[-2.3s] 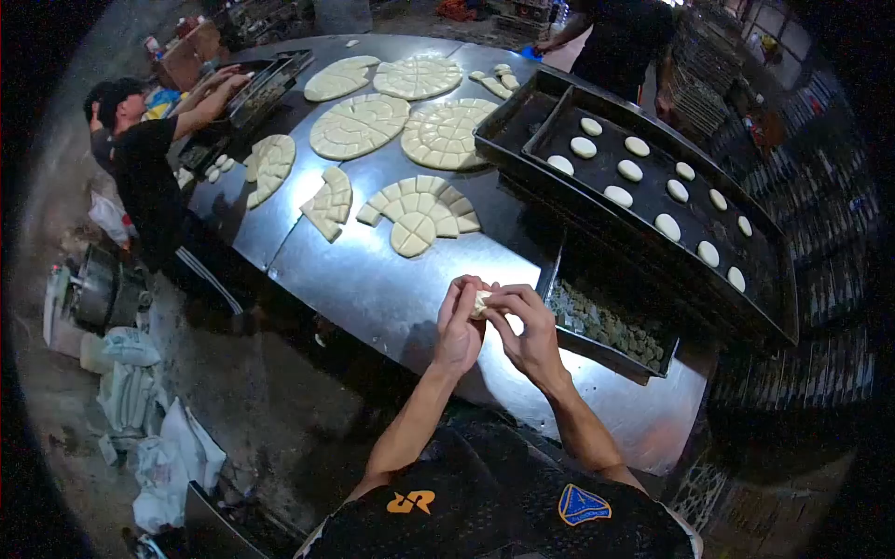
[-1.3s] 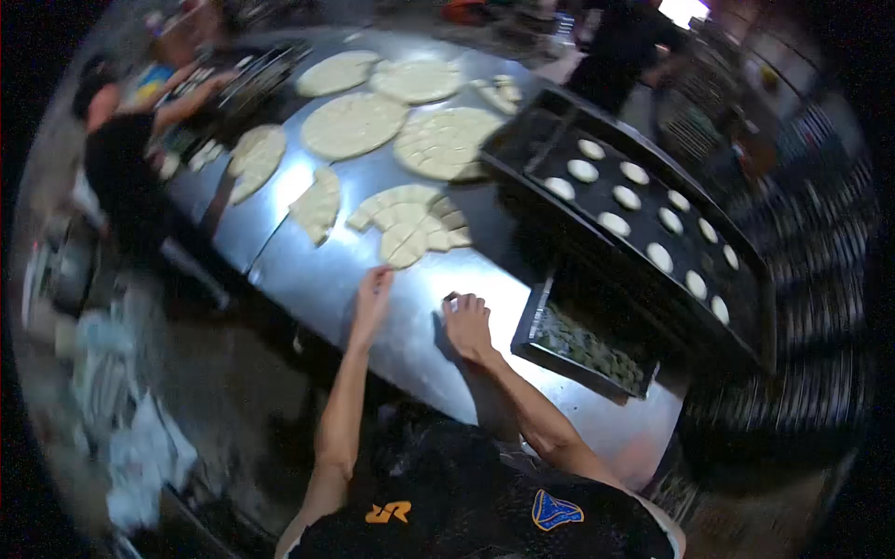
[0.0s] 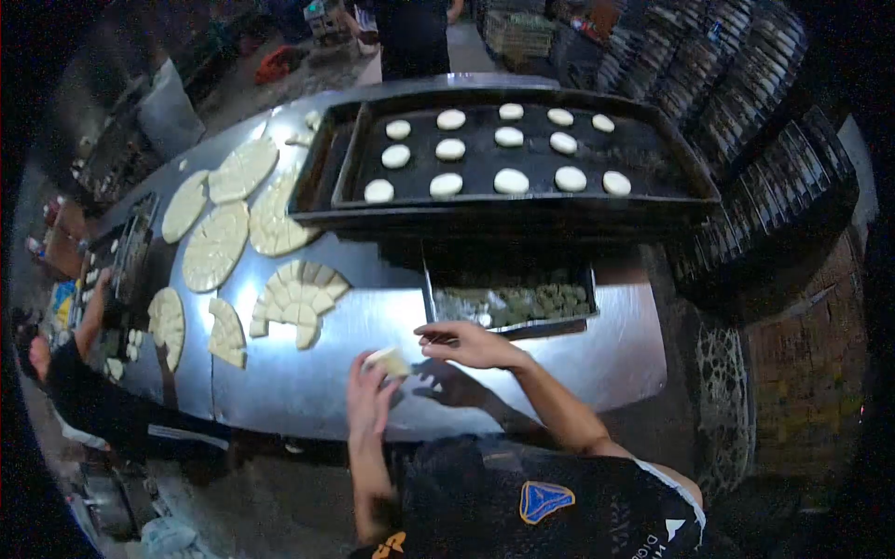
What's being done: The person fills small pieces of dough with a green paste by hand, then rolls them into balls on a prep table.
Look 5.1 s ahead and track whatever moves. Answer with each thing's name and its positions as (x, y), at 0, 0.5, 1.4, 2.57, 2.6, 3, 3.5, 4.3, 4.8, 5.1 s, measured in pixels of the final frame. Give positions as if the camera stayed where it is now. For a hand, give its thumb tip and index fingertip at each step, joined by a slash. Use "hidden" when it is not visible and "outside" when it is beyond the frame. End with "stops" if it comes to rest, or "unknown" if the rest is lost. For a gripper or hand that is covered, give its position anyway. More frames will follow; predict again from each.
pale dough piece: (387, 365) (434, 381) (439, 326) (357, 393) (358, 394) (353, 387) (384, 378) (404, 384) (689, 186) (674, 188)
pale dough piece: (306, 335) (306, 335) (306, 335) (306, 335) (306, 335) (306, 335) (306, 335) (304, 331) (323, 371) (321, 385)
green paste lump: hidden (494, 313) (438, 322) hidden hidden hidden hidden hidden hidden hidden
left hand: (380, 366)/(374, 353) (427, 380)/(432, 376) (423, 321)/(436, 323) (345, 389)/(352, 378) (345, 390)/(352, 380) (340, 385)/(347, 378) (311, 398)/(314, 386) (301, 331)/(292, 322) (316, 369)/(309, 363) (315, 383)/(307, 378)
right hand: (426, 351)/(421, 338) (497, 322)/(490, 308) (458, 349)/(454, 311) (360, 388)/(349, 380) (359, 387)/(350, 379) (361, 390)/(353, 378) (386, 372)/(386, 365) (404, 388)/(405, 371) (694, 190)/(697, 182) (678, 196)/(681, 193)

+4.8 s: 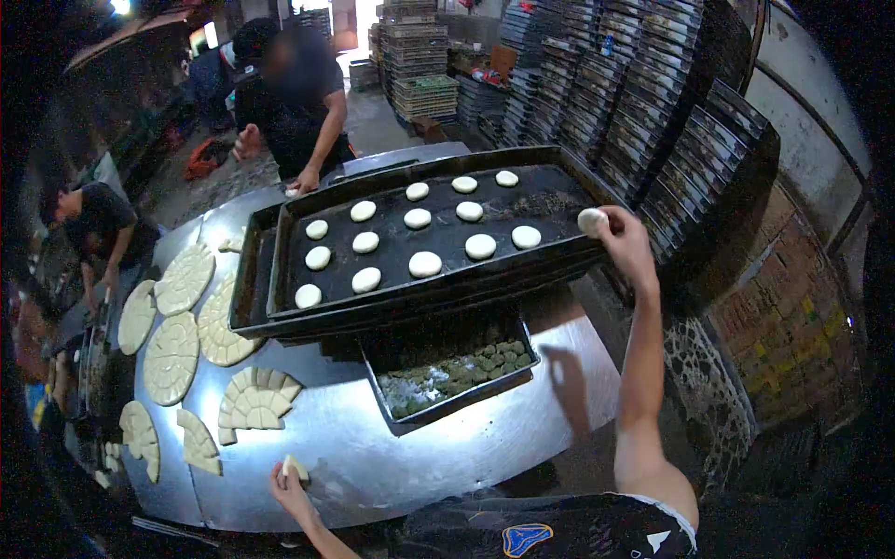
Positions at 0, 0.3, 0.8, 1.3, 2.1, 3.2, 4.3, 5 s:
pale dough piece: (295, 468) (296, 481) (282, 482) (370, 426) (398, 423) (391, 438) (336, 469) (371, 387)
green paste lump: hidden hidden hidden hidden (479, 368) (390, 436) hidden hidden
left hand: (288, 467)/(280, 462) (290, 480)/(282, 477) (272, 483)/(263, 479) (369, 437)/(354, 418) (387, 426)/(394, 422) (384, 443)/(382, 420) (312, 470)/(302, 451) (251, 477)/(254, 471)
right hand: (598, 222)/(600, 213) (591, 227)/(594, 223) (528, 239)/(535, 227) (381, 437)/(368, 418) (475, 374)/(486, 368) (398, 432)/(385, 421) (342, 464)/(336, 460) (324, 445)/(321, 428)

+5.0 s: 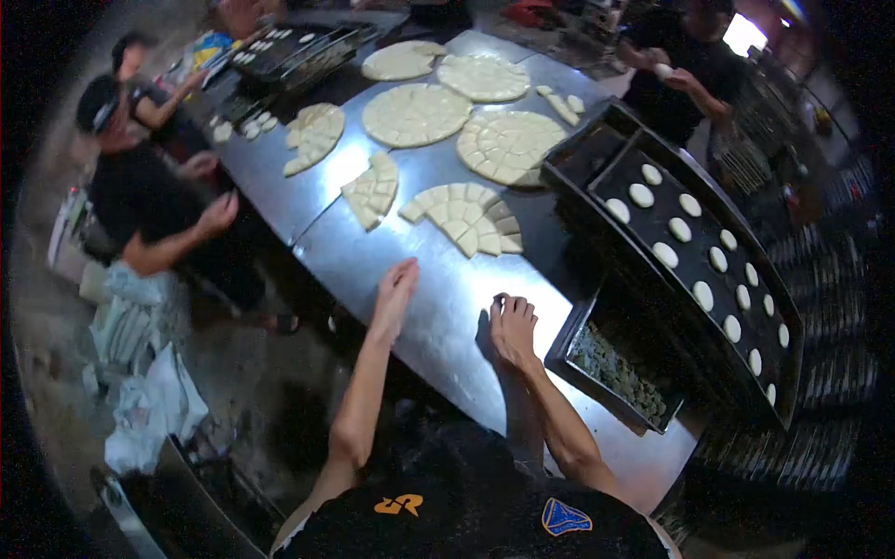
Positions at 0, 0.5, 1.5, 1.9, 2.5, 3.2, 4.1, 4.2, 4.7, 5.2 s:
pale dough piece: (633, 338) (716, 324) (769, 336) (769, 336) (769, 336) (769, 336) hidden hidden hidden hidden
pale dough piece: (411, 212) (408, 210) (560, 370) (527, 368) (575, 354) (581, 348) (376, 421) (378, 432) (488, 389) (517, 369)
left hand: (413, 268)/(415, 265) (411, 209)/(397, 197) (555, 376)/(557, 358) (529, 362)/(529, 358) (579, 350)/(577, 351) (578, 347)/(581, 335) (368, 421)/(370, 406) (367, 428)/(372, 413) (482, 376)/(490, 370) (396, 373)/(406, 362)
right hand: (493, 312)/(504, 298) (715, 336)/(718, 326) (565, 377)/(565, 366) (580, 363)/(593, 355) (588, 367)/(597, 357) (591, 363)/(597, 345) (388, 420)/(382, 411) (389, 426)/(385, 422) (500, 398)/(502, 389) (538, 306)/(552, 292)

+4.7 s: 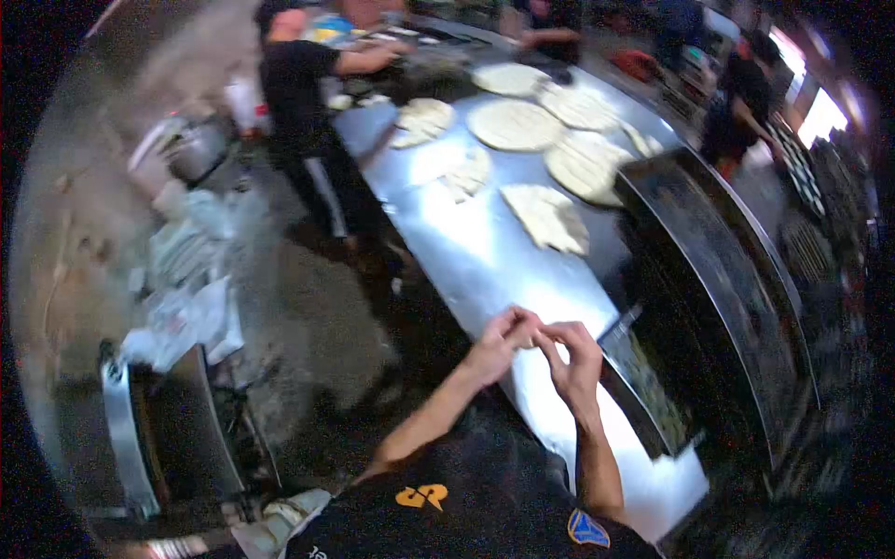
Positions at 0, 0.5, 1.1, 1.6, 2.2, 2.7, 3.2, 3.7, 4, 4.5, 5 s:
pale dough piece: (533, 335) (560, 338) (566, 335) (643, 193) (646, 201) stops
pale dough piece: (512, 194) (512, 194) (509, 196) (480, 193) (581, 345) (588, 347) (639, 359) (631, 354) (610, 335) (577, 309) (549, 324)
green paste lump: hidden hidden hidden hidden hidden (647, 394) (641, 357) (634, 351) hidden hidden hidden
left hand: (530, 322)/(538, 322) (457, 304)/(466, 302) (512, 199)/(505, 197) (485, 191)/(477, 186) (579, 344)/(584, 337) (588, 343)/(586, 344) (644, 348)/(642, 359) (625, 358)/(638, 341) (606, 327)/(617, 330) (568, 301)/(575, 300) (463, 279)/(467, 274)
right hand: (542, 337)/(546, 328) (590, 283)/(605, 277) (571, 342)/(576, 331) (648, 195)/(651, 196) (582, 350)/(587, 346) (644, 394)/(660, 405) (635, 375)/(654, 357) (642, 359)/(649, 346) (618, 345)/(623, 332) (577, 315)/(582, 307) (575, 288)/(587, 284)

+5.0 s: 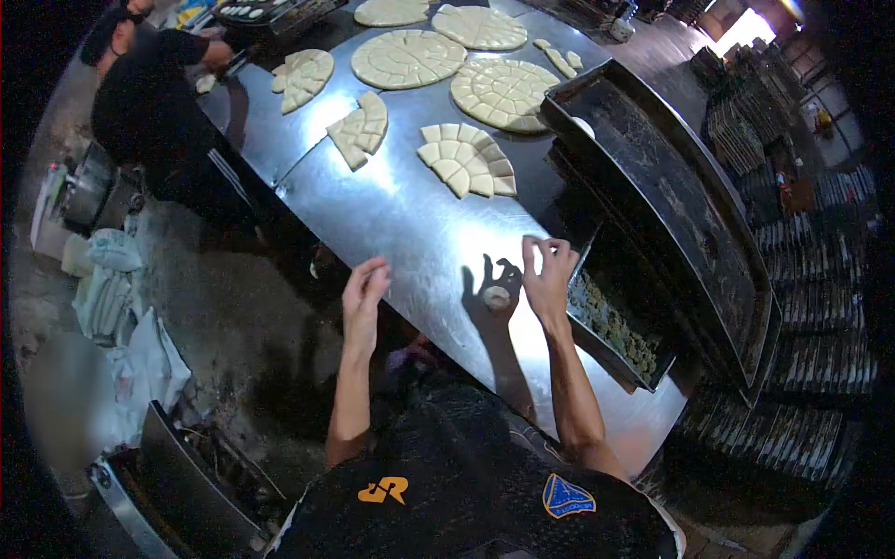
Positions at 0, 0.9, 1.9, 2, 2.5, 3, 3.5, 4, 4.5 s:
pale dough piece: (495, 296) (650, 179) (625, 175) stops
pale dough piece: (429, 154) (431, 150) (544, 313) (538, 321) (547, 291) (601, 305) (591, 309) (560, 292) (518, 273)
green paste lump: hidden hidden hidden hidden (585, 293) (605, 304) (597, 309) hidden hidden
left hand: (382, 273)/(385, 261) (441, 155)/(423, 146) (540, 312)/(541, 296) (540, 321)/(539, 319) (547, 285)/(545, 292) (605, 295)/(604, 301) (589, 309)/(595, 292) (558, 279)/(567, 276) (517, 269)/(525, 254)
right hand: (518, 250)/(530, 240) (654, 189)/(662, 176) (546, 316)/(547, 310) (551, 323)/(554, 312) (582, 300)/(590, 295) (603, 321)/(617, 299) (606, 316)/(612, 301) (573, 294)/(579, 280) (531, 285)/(534, 273)

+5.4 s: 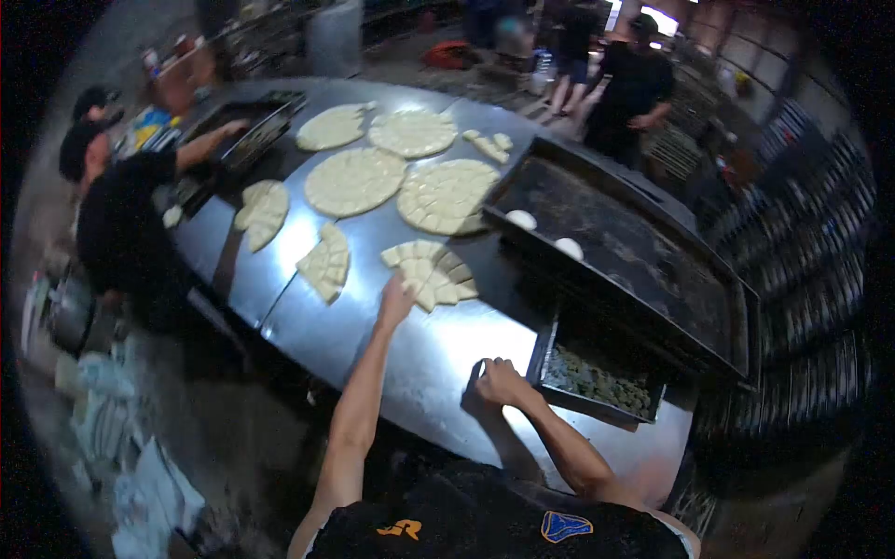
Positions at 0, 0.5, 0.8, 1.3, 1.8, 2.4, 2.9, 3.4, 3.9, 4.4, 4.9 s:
pale dough piece: (584, 297) (624, 262) (613, 273) stops
pale dough piece: (407, 284) (386, 281) (389, 326) (527, 412) (545, 382) (575, 363) (588, 371) (563, 365) (551, 365) (498, 374) hidden
green paste lump: hidden hidden hidden hidden (589, 379) (577, 359) hidden hidden hidden hidden hidden
left hand: (414, 285)/(404, 272) (397, 287)/(388, 277) (385, 322)/(378, 316) (528, 419)/(527, 409) (540, 376)/(538, 379) (572, 354)/(573, 360) (584, 381)/(587, 361) (557, 360)/(565, 354) (540, 356)/(545, 351) (485, 352)/(481, 333) (383, 384)/(384, 374)
right hand: (475, 379)/(484, 365) (632, 266)/(638, 257) (626, 267)/(629, 267) (538, 414)/(538, 406) (591, 379)/(599, 377) (591, 383)/(599, 357) (600, 370)/(603, 357) (573, 377)/(572, 359) (557, 372)/(560, 358) (507, 377)/(506, 369) (462, 352)/(473, 342)

